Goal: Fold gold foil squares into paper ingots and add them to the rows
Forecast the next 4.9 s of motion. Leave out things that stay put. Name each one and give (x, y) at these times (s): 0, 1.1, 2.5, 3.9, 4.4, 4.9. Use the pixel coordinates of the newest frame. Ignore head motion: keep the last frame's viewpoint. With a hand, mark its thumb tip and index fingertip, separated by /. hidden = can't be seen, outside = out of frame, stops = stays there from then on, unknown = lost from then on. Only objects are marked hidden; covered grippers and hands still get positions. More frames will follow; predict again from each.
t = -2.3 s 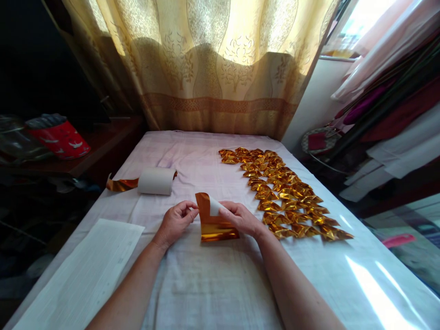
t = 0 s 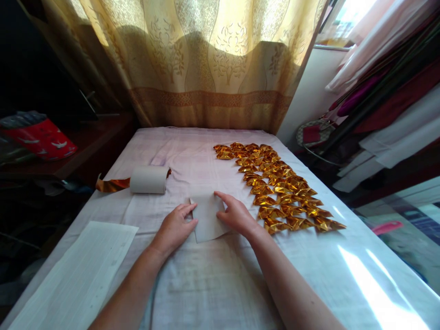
gold foil square with white backing: (208, 216) (206, 230) (199, 218) (200, 225) (197, 218) (194, 220)
left hand: (195, 218)/(197, 204) (209, 224)/(210, 219) (202, 222)/(205, 208) (193, 237)/(191, 246) (184, 218)/(189, 205) (179, 223)/(186, 207)
right hand: (222, 214)/(214, 192) (222, 221)/(216, 224) (213, 222)/(208, 210) (209, 233)/(209, 239) (207, 210)/(206, 203) (206, 213)/(204, 208)

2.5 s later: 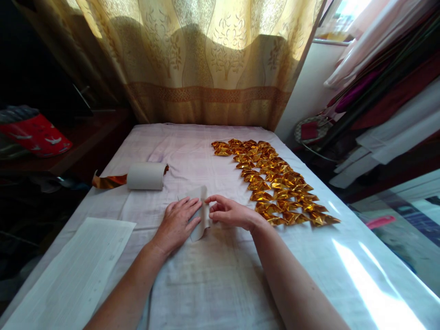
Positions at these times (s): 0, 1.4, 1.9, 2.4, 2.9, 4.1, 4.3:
gold foil square with white backing: (196, 214) (197, 220) (194, 214) (191, 216) (192, 218) (205, 220) (206, 221)
left hand: (199, 217)/(202, 204) (189, 232)/(188, 241) (182, 214)/(186, 201) (176, 218)/(183, 203) (183, 214)/(181, 211) (199, 209)/(194, 211) (199, 210)/(196, 212)
right hand: (210, 217)/(205, 205) (206, 228)/(206, 233) (204, 206)/(203, 199) (203, 209)/(201, 203) (204, 209)/(200, 208) (220, 211)/(218, 212) (220, 211)/(219, 213)

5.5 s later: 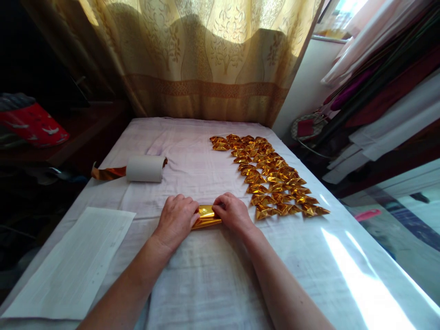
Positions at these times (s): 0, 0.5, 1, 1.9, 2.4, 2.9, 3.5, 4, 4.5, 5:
left hand: (197, 216)/(196, 214) (198, 218)/(197, 215) (196, 225)/(197, 216) (196, 226)/(196, 217) (195, 226)/(195, 215) (208, 225)/(197, 213) (186, 230)/(192, 217) (187, 228)/(191, 210) (185, 229)/(191, 214) (201, 248)/(207, 225)
right hand: (216, 205)/(214, 207) (204, 217)/(202, 219) (201, 223)/(204, 222) (206, 203)/(202, 201) (204, 210)/(206, 193) unknown

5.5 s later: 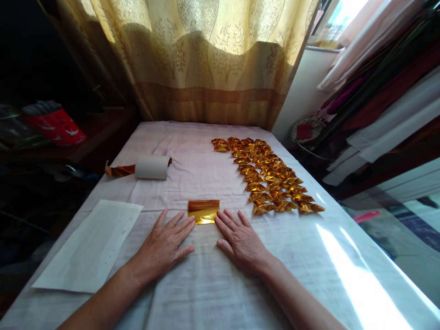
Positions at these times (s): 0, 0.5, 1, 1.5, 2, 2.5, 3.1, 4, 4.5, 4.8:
left hand: (193, 248)/(197, 224) (194, 224)/(194, 224) (192, 222)/(195, 225) (191, 221)/(193, 225) (192, 216)/(193, 215) (191, 212)/(191, 214) (190, 211)/(190, 212) (209, 232)/(214, 217) stops
right hand: (217, 241)/(213, 218) (215, 226)/(213, 222) (210, 233)/(206, 224) (216, 223)/(213, 219) (216, 212)/(217, 216) (216, 209)/(219, 214) (216, 208)/(220, 213) (216, 208)/(220, 212) stops

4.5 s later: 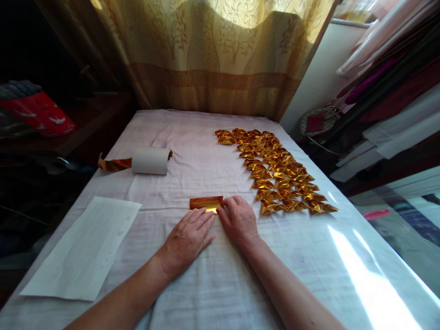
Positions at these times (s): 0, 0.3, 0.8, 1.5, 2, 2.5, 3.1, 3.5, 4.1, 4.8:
gold foil square with white backing: (206, 206) (206, 206) (206, 206) (206, 206) (206, 207) (206, 207) (207, 206) (208, 209) (207, 213) (213, 215)
left hand: (212, 235)/(216, 218) (212, 234)/(216, 218) (211, 235)/(216, 219) (202, 238)/(204, 218) (191, 237)/(195, 218) (194, 238)/(195, 217) (190, 224)/(192, 219) (191, 213)/(190, 207) (192, 216)/(196, 214) (192, 214)/(190, 202)
right hand: (220, 207)/(222, 206) (219, 207)/(221, 209) (223, 209)/(220, 209) (224, 208)/(222, 211) (226, 209)/(222, 209) (195, 236)/(196, 212) (220, 230)/(218, 211) (225, 221)/(222, 212) (226, 219)/(224, 215) (232, 214)/(232, 214)

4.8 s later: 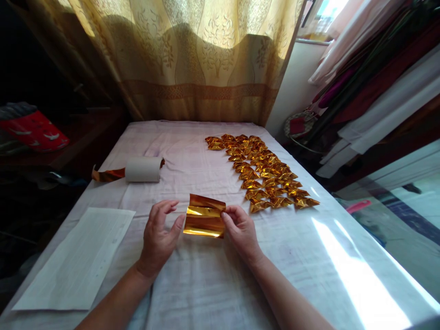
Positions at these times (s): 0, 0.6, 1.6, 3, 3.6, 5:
left hand: (184, 216)/(182, 205) (203, 228)/(204, 216) (194, 230)/(201, 228) (195, 232)/(203, 225) (207, 241)/(210, 228) (191, 230)/(191, 230)
right hand: (222, 214)/(222, 214) (210, 230)/(200, 225) (208, 226)/(205, 227) (215, 218)/(220, 222) (213, 220)/(218, 215) (216, 225)/(215, 208)

